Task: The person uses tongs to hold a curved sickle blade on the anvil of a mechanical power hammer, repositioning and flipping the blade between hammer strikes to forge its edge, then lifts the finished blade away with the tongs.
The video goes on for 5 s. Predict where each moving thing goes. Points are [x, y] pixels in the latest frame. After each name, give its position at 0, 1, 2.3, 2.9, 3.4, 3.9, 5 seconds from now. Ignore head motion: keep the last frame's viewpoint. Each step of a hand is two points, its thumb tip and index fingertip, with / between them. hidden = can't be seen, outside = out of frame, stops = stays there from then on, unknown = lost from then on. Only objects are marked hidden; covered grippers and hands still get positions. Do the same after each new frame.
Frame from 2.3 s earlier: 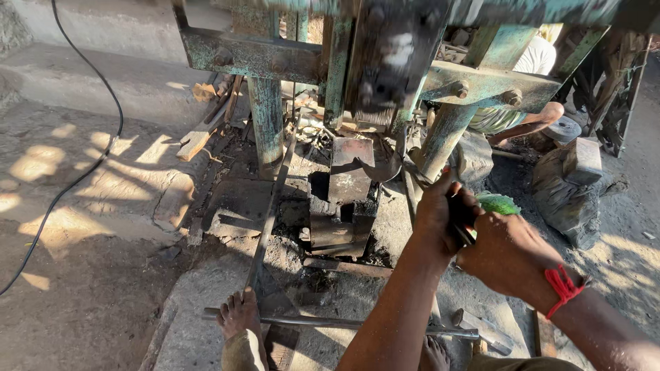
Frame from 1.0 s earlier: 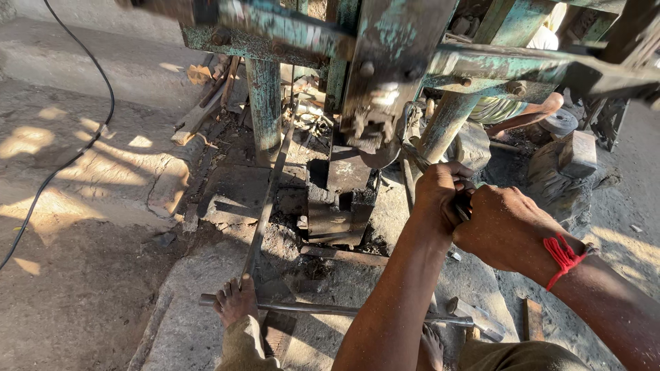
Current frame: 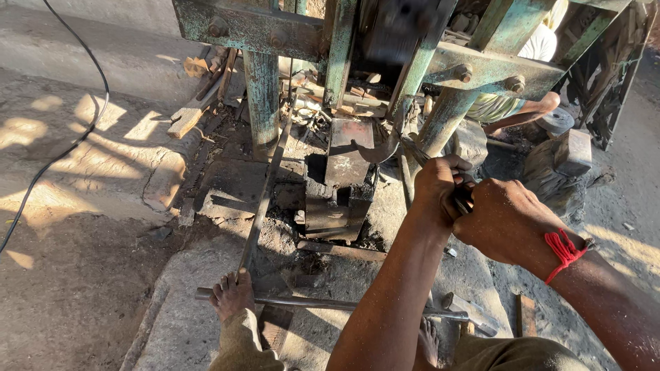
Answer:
curved sickle blade: [388, 150] [380, 179] [380, 182] [391, 156] [389, 152] [388, 152] [376, 176]
long metal tongs: [437, 173] [412, 231] [418, 230] [434, 183] [431, 179] [428, 180] [410, 223]
left hand: [459, 165]/[461, 165] [425, 247]/[419, 248] [449, 245]/[435, 252] [448, 168]/[455, 175] [449, 166]/[450, 177] [445, 166]/[447, 178] [419, 237]/[415, 248]
right hand: [467, 228]/[485, 224] [408, 291]/[410, 296] [435, 292]/[436, 296] [467, 254]/[480, 242] [461, 247]/[470, 234] [458, 247]/[471, 239] [404, 284]/[406, 293]

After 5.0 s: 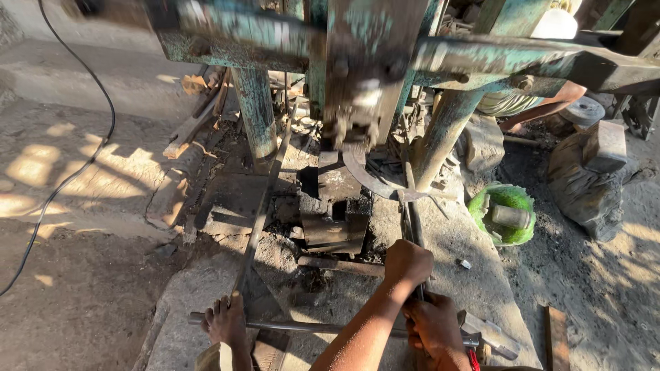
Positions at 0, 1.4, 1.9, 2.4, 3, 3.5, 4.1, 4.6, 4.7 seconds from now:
curved sickle blade: [376, 187] [394, 180] [383, 167] [381, 166] [383, 163] [379, 191] [378, 185] [377, 190] [378, 192]
long metal tongs: [415, 236] [453, 217] [428, 192] [427, 193] [427, 191] [417, 240] [416, 235] [420, 243] [421, 243]
left hand: [425, 250]/[421, 263] [479, 198]/[486, 226] [449, 176]/[455, 189] [447, 179]/[449, 194] [450, 181]/[451, 196] [435, 251]/[431, 268] [429, 250]/[421, 262] [439, 263]/[428, 270] [441, 264]/[430, 271]
right hand: [409, 303]/[411, 313] [483, 302]/[497, 287] [462, 278]/[478, 260] [457, 275]/[474, 264] [459, 274]/[476, 268] [419, 312]/[422, 322] [413, 306]/[409, 313] [425, 314]/[422, 322] [427, 314]/[427, 323]

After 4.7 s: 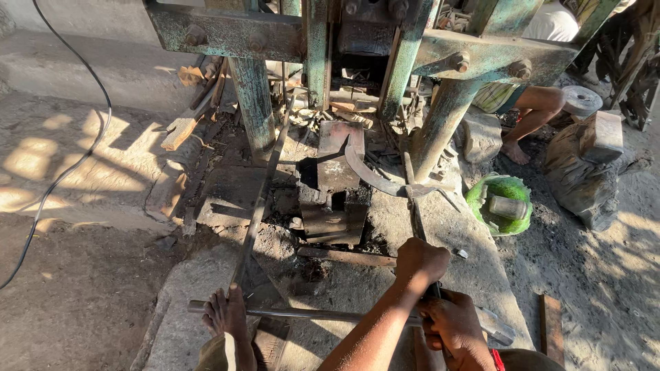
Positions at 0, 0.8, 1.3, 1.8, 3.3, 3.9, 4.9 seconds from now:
curved sickle blade: [376, 182] [381, 161] [380, 157] [380, 158] [372, 177] [373, 181] [378, 157]
long metal tongs: [419, 233] [430, 192] [423, 187] [422, 186] [414, 227] [416, 233] [414, 188]
left hand: [439, 253]/[428, 260] [450, 176]/[454, 192] [444, 173]/[448, 190] [446, 173]/[445, 191] [437, 240]/[426, 255] [441, 250]/[430, 266] [437, 174]/[441, 184]
right hand: [424, 302]/[425, 310] [459, 281]/[476, 267] [446, 277]/[466, 265] [446, 270]/[462, 258] [407, 295]/[405, 305] [417, 299]/[416, 311] [440, 274]/[453, 258]

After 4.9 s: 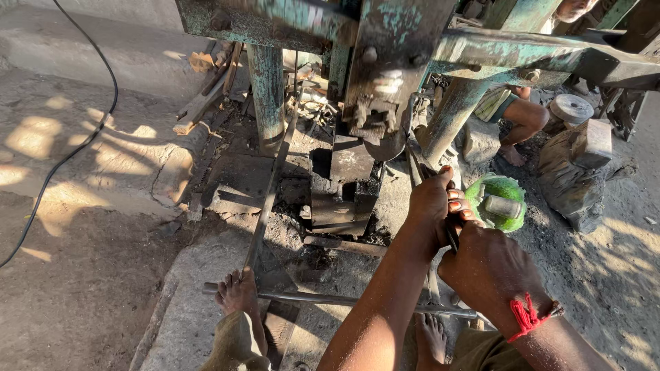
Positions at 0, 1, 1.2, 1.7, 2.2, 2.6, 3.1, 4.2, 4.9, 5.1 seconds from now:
curved sickle blade: [393, 148] [392, 148] [392, 143] [353, 183] [349, 165] [347, 157] [343, 150] [346, 162] [349, 155] [350, 155]
long metal tongs: [427, 179] [426, 177] [421, 190] [349, 240] [349, 216] [354, 210] [349, 201] [342, 214] [341, 210] [342, 208]
left hand: [448, 167]/[451, 177] [447, 172]/[447, 177] [439, 180]/[441, 198] [372, 243]/[366, 252] [371, 214]/[369, 227] [367, 214]/[369, 222] [363, 209]/[366, 215] [348, 220]/[354, 232] [347, 218]/[351, 224] [348, 215]/[352, 222]
right hand: [452, 258]/[464, 245] [442, 256]/[463, 247] [447, 268]/[465, 249] [358, 307]/[360, 310] [366, 277]/[371, 284] [364, 257]/[372, 263] [363, 241]/[368, 248] [347, 262]/[349, 269] [342, 258]/[347, 264] [342, 257]/[344, 266]

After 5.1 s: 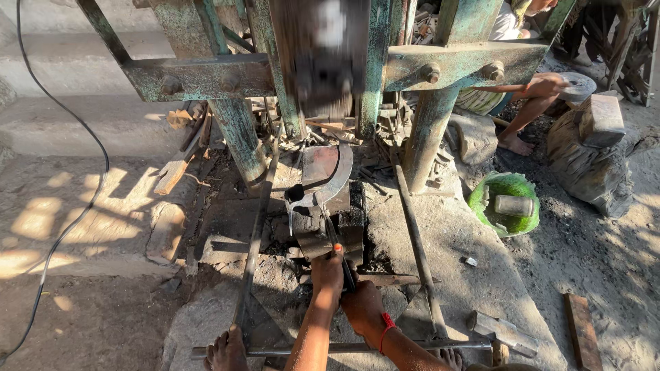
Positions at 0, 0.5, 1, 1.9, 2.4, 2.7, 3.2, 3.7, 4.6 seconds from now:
curved sickle blade: [334, 184] [338, 179] [337, 182] [335, 184] [335, 186] [336, 186] [338, 179] [314, 181] [319, 175]
long metal tongs: [334, 240] [339, 233] [344, 228] [333, 237] [333, 239] [337, 238] [342, 228] [334, 221] [329, 232]
left hand: [341, 247]/[346, 254] [344, 237]/[348, 242] [350, 233]/[356, 240] [339, 244]/[346, 255] [341, 246]/[350, 260] [343, 248]/[350, 255] [350, 233]/[352, 236] [342, 220]/[352, 232] [336, 235]/[344, 248]
right hand: [342, 292]/[346, 301] [351, 282]/[353, 286] [357, 278]/[361, 280] [346, 291]/[351, 290] [346, 293]/[350, 295] [348, 285]/[353, 301] [366, 294]/[368, 299] [351, 267]/[361, 274] [354, 281]/[360, 286]

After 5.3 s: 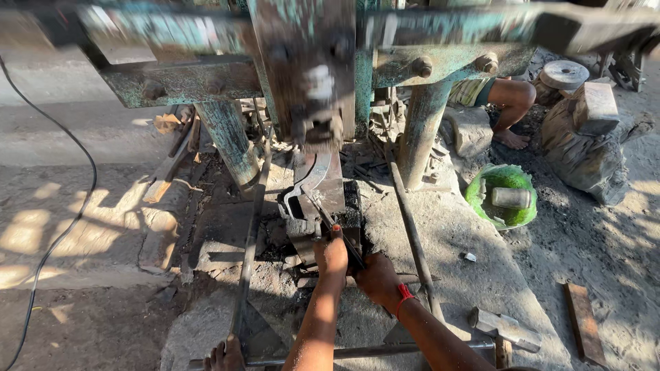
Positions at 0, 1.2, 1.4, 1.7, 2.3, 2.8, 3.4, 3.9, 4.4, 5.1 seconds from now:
curved sickle blade: [317, 173] [313, 175] [307, 185] [307, 180] [304, 190] [310, 186] [325, 177] [319, 180] [320, 186] [327, 187]
long metal tongs: [331, 225] [329, 225] [325, 230] [316, 239] [302, 252] [309, 246] [326, 228] [318, 234] [316, 240] [317, 248]
left hand: [338, 225]/[345, 240] [337, 228]/[341, 239] [334, 235]/[341, 248] [323, 244]/[329, 255] [309, 258]/[314, 274] [314, 256]/[317, 272] [331, 233]/[332, 240] [321, 242]/[328, 247] [319, 252]/[315, 264] [318, 263]/[323, 272]
right hand: [358, 274]/[358, 275] [353, 272]/[357, 279] [355, 280]/[360, 286] [333, 290]/[335, 297] [313, 312]/[315, 316] [318, 305]/[319, 306] [335, 282]/[336, 283] [324, 291]/[327, 290] [313, 298]/[315, 294] [311, 313]/[317, 294]

